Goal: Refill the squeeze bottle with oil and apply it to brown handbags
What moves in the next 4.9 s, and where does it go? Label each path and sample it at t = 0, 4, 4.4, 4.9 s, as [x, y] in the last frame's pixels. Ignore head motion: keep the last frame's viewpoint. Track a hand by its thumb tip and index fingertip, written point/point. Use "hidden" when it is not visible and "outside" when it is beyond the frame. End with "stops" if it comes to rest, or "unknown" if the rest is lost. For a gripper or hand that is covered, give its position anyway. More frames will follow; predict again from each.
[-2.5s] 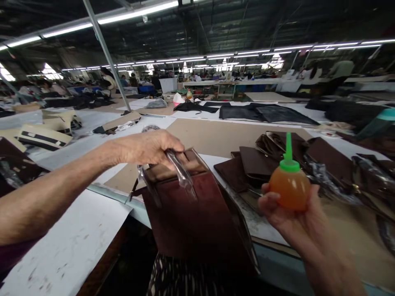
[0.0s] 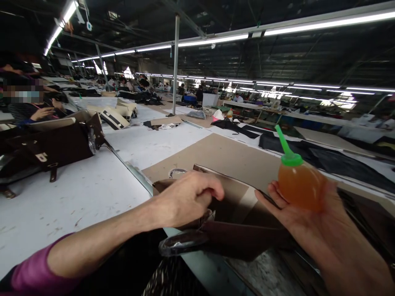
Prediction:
orange squeeze bottle with green nozzle: [301, 185] [339, 265] [322, 276] [297, 287]
left hand: [205, 191]/[219, 202] [255, 189]/[257, 189] unknown
right hand: [324, 178]/[302, 172] [339, 273]/[354, 252] [323, 285]/[334, 261] outside/[307, 274]

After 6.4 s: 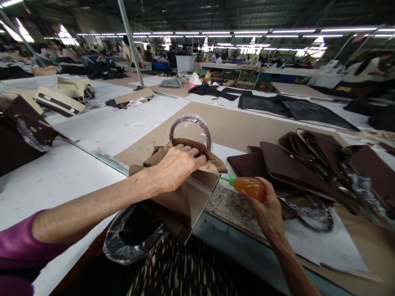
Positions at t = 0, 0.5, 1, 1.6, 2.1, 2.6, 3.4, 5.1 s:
orange squeeze bottle with green nozzle: [248, 188] [246, 196] [245, 206] [245, 211] [240, 228] [235, 243] [235, 256] hidden
brown handbag with tan lining: [182, 191] [180, 196] [177, 198] [174, 199] [175, 199] [174, 199] [175, 197] [197, 151]
left hand: [190, 168]/[199, 166] [189, 172]/[197, 170] [189, 176]/[196, 174] [186, 180]/[193, 177] [188, 180]/[195, 176] [191, 177]/[195, 176] [190, 177]/[195, 175] [208, 129]/[215, 131]
right hand: [245, 190]/[255, 179] [244, 198]/[252, 187] [245, 207]/[251, 196] [244, 211]/[251, 200] [241, 229]/[244, 213] [236, 246]/[239, 226] [236, 253]/[235, 244] unknown

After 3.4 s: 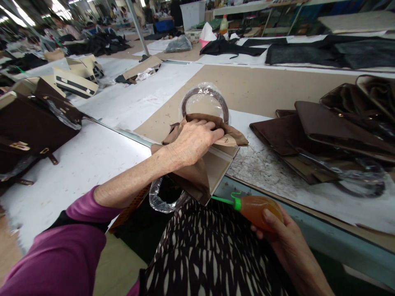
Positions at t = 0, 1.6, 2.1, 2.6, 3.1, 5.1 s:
orange squeeze bottle with green nozzle: [260, 211] hidden hidden hidden outside outside
brown handbag with tan lining: [196, 160] [218, 111] [218, 132] [231, 136] [259, 140] hidden
left hand: [211, 141]/[216, 138] [233, 79]/[241, 81] [235, 176]/[236, 179] [281, 125]/[264, 111] [245, 110]/[236, 125] unknown

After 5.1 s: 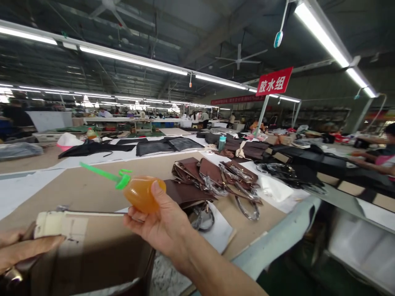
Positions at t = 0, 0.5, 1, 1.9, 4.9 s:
orange squeeze bottle with green nozzle: [144, 192] [156, 210] [170, 210] [155, 221] [146, 265]
right hand: [155, 181]/[141, 187] [168, 201]/[159, 198] [164, 221]/[174, 191] [154, 232]/[160, 204] [141, 274]/[152, 241]

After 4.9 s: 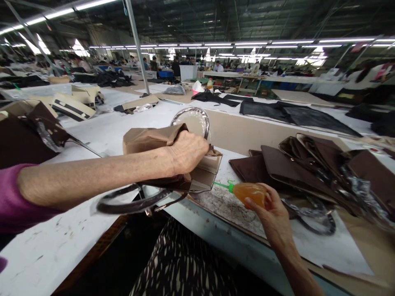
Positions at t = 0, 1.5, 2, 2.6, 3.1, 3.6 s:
orange squeeze bottle with green nozzle: [249, 195] [240, 202] [240, 205] [237, 218] [233, 224] [228, 235]
right hand: [248, 197]/[257, 185] [241, 202]/[246, 193] [239, 204]/[242, 196] [236, 218]/[238, 205] [231, 223]/[233, 211] [227, 231]/[229, 217]

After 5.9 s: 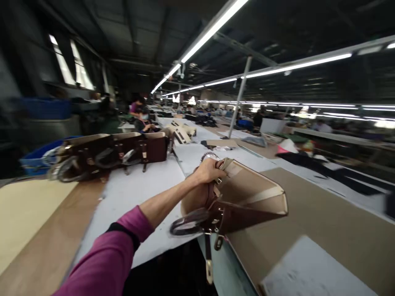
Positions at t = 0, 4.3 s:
left hand: [222, 176]/[218, 175] outside

